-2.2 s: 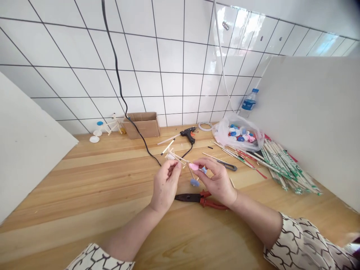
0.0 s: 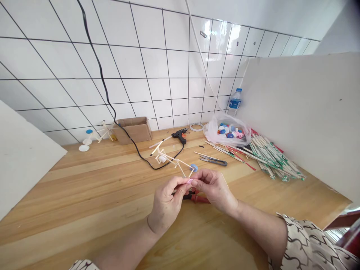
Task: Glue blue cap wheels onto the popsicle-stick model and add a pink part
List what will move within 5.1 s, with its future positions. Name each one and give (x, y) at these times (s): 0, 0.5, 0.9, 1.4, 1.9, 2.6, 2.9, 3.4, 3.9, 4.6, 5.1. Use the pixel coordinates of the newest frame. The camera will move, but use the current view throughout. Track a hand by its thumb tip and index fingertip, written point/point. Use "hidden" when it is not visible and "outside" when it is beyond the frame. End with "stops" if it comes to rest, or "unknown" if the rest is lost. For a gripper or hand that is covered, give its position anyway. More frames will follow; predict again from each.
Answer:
left hand: (189, 184)/(191, 183) (190, 179)/(189, 185) (192, 179)/(194, 172) (192, 184)/(195, 180) (191, 181)/(194, 179) (192, 186)/(194, 182) (193, 187)/(195, 183) (193, 185)/(195, 182) (192, 186)/(195, 183) (193, 185)/(193, 178) (190, 182)/(191, 175)
right hand: (188, 180)/(190, 184) (186, 183)/(189, 187) (190, 176)/(192, 173) (191, 179)/(195, 185) (190, 178)/(193, 186) (191, 180)/(193, 185) (189, 183)/(194, 186) (191, 177)/(194, 185) (190, 180)/(192, 187) (190, 179)/(193, 187) (193, 177)/(194, 181)

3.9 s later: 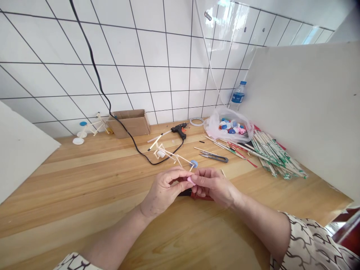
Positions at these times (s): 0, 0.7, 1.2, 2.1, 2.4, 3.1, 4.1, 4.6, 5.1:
pink clay piece: (191, 180) (189, 178) (190, 175) (192, 178) (193, 176) (193, 172) (193, 179) stops
left hand: (193, 184)/(195, 180) (194, 182)/(194, 175) (191, 179)/(192, 172) (190, 180)/(193, 179) (190, 180)/(194, 177) (190, 178)/(193, 172) (191, 178)/(195, 172) (192, 180)/(191, 178) (193, 178)/(191, 176)
right hand: (190, 177)/(193, 185) (190, 176)/(194, 184) (194, 174)/(195, 178) (192, 182)/(193, 182) (194, 180)/(193, 180) (196, 179)/(193, 175) (196, 179)/(200, 169) (196, 181)/(194, 172) (190, 182)/(191, 179)

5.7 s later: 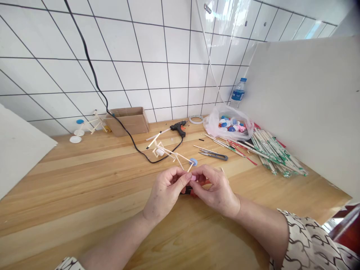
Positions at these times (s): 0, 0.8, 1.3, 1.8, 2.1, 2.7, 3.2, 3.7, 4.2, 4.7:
left hand: (193, 174)/(193, 180) (192, 174)/(191, 182) (192, 174)/(193, 180) (191, 176)/(193, 172) (191, 177)/(195, 179) (193, 181)/(195, 183) (193, 181)/(194, 182) (189, 176)/(191, 176) (191, 182)/(193, 180) (189, 179)/(191, 177)
right hand: (190, 181)/(189, 180) (189, 175)/(191, 181) (190, 173)/(193, 181) (190, 175)/(192, 183) (190, 178)/(191, 186) (191, 178)/(193, 186) (190, 179)/(192, 185) (195, 171)/(193, 182) (194, 179)/(194, 186) (192, 184)/(193, 186)

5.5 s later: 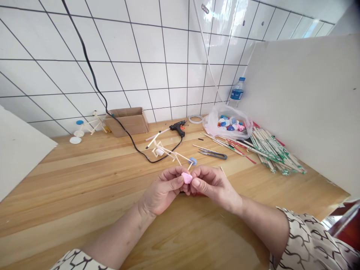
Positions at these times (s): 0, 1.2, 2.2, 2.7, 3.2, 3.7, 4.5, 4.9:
left hand: (187, 178)/(189, 176) (189, 182)/(190, 183) (189, 176)/(189, 176) (190, 181)/(188, 183) (190, 178)/(189, 179) (189, 176)/(188, 178) (190, 176)/(190, 177) (189, 170)/(188, 174)
right hand: (192, 183)/(192, 186) (189, 190)/(193, 193) (191, 175)/(192, 184) (189, 184)/(190, 190) (188, 180)/(189, 185) (189, 178)/(188, 185) (189, 180)/(189, 185) (189, 174)/(189, 181)

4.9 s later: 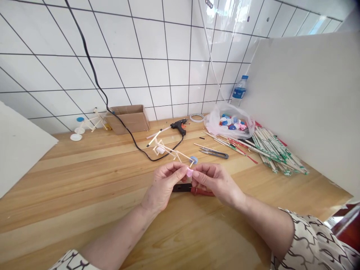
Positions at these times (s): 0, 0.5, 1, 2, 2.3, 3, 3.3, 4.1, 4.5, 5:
left hand: (190, 169)/(189, 173) (194, 172)/(193, 178) (194, 177)/(197, 173) (190, 173)/(191, 167) (192, 173)/(194, 169) (193, 176)/(194, 175) (190, 172)/(193, 169) (194, 174)/(193, 172) (192, 174)/(190, 169) (192, 176)/(195, 176)
right hand: (191, 173)/(191, 180) (188, 175)/(193, 181) (190, 173)/(193, 178) (194, 174)/(189, 176) (190, 180)/(188, 177) (190, 184)/(191, 182) (192, 179)/(190, 175) (193, 178)/(195, 178) (193, 173)/(192, 174) (192, 176)/(195, 180)

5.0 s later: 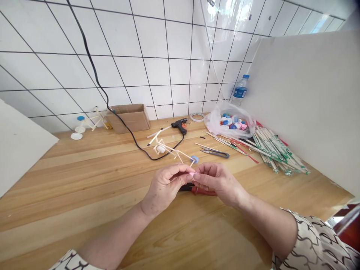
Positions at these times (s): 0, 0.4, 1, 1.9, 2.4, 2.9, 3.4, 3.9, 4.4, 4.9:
left hand: (193, 175)/(196, 175) (194, 175)/(196, 174) (192, 174)/(194, 172) (192, 172)/(194, 168) (193, 171)/(197, 167) (194, 172)/(195, 174) (195, 172)/(195, 176) (198, 175)/(196, 178) (199, 176)/(197, 174) (201, 181)/(199, 180)
right hand: (193, 175)/(195, 179) (194, 174)/(195, 178) (193, 174)/(196, 177) (193, 172)/(193, 180) (191, 172)/(189, 174) (194, 172)/(191, 176) (191, 171)/(190, 175) (197, 169)/(193, 165) (197, 171)/(194, 171) (201, 176)/(195, 177)

